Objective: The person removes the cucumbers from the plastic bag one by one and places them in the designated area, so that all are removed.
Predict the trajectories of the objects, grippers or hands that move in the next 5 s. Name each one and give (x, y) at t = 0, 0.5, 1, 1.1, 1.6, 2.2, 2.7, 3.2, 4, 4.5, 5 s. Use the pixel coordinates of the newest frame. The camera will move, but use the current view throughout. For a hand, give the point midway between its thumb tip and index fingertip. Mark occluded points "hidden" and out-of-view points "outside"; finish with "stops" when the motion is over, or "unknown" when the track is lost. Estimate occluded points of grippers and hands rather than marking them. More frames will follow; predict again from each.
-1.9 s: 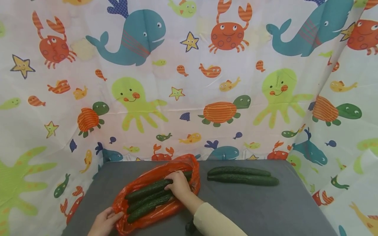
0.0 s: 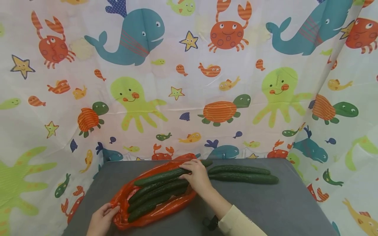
green cucumber: (173, 174) (191, 171) (209, 172) (213, 172) (233, 177) (241, 182) (242, 184) (242, 185) stops
right hand: (180, 170) (198, 168) (216, 170) (220, 171) (238, 176) (246, 182) (247, 183) (246, 183) (216, 180) (179, 180) (174, 184)

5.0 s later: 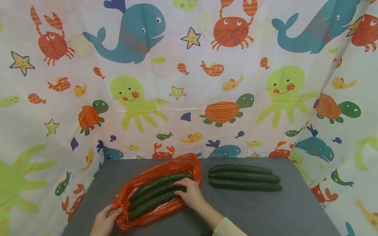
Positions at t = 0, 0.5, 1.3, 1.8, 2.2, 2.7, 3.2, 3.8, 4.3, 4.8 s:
green cucumber: (157, 201) (157, 201) (156, 203) (155, 198) (152, 194) (152, 191) (163, 185) (183, 186) (216, 189) (240, 196)
left hand: (122, 204) (124, 205) (122, 205) (121, 204) (119, 207) (124, 209) (120, 209) (126, 210) (125, 211) (120, 211)
right hand: (175, 186) (172, 194) (170, 198) (166, 193) (164, 188) (161, 184) (173, 180) (198, 183) (223, 189) (244, 195)

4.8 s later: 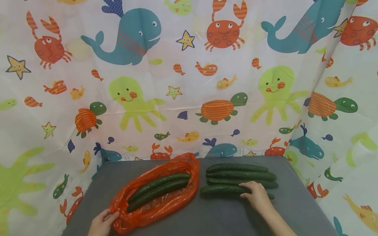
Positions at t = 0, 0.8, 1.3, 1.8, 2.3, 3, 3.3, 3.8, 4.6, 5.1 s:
green cucumber: (157, 191) (157, 191) (157, 191) (157, 191) (157, 191) (157, 191) (155, 191) (155, 192) (153, 184) (153, 178)
right hand: (240, 190) (247, 188) (225, 181) (197, 176) (175, 175) (167, 183) (169, 185) (169, 186) (165, 179) (164, 174)

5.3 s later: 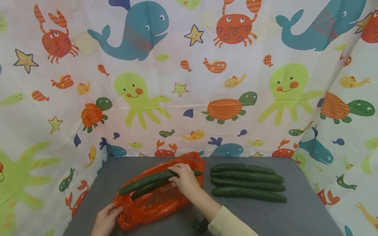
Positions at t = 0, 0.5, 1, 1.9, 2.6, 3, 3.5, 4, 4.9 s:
green cucumber: (159, 177) (175, 177) (197, 185) (239, 199) (253, 202) stops
right hand: (171, 172) (186, 175) (207, 183) (247, 199) (258, 201) (229, 190) (196, 180) (175, 174) (177, 176)

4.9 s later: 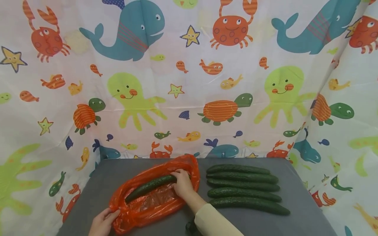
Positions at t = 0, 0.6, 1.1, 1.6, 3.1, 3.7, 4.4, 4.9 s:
green cucumber: (157, 182) (156, 183) (155, 186) (153, 182) (184, 185) (219, 199) (243, 211) (248, 214)
right hand: (172, 177) (171, 178) (171, 178) (169, 176) (203, 182) (233, 199) (256, 210) (260, 217)

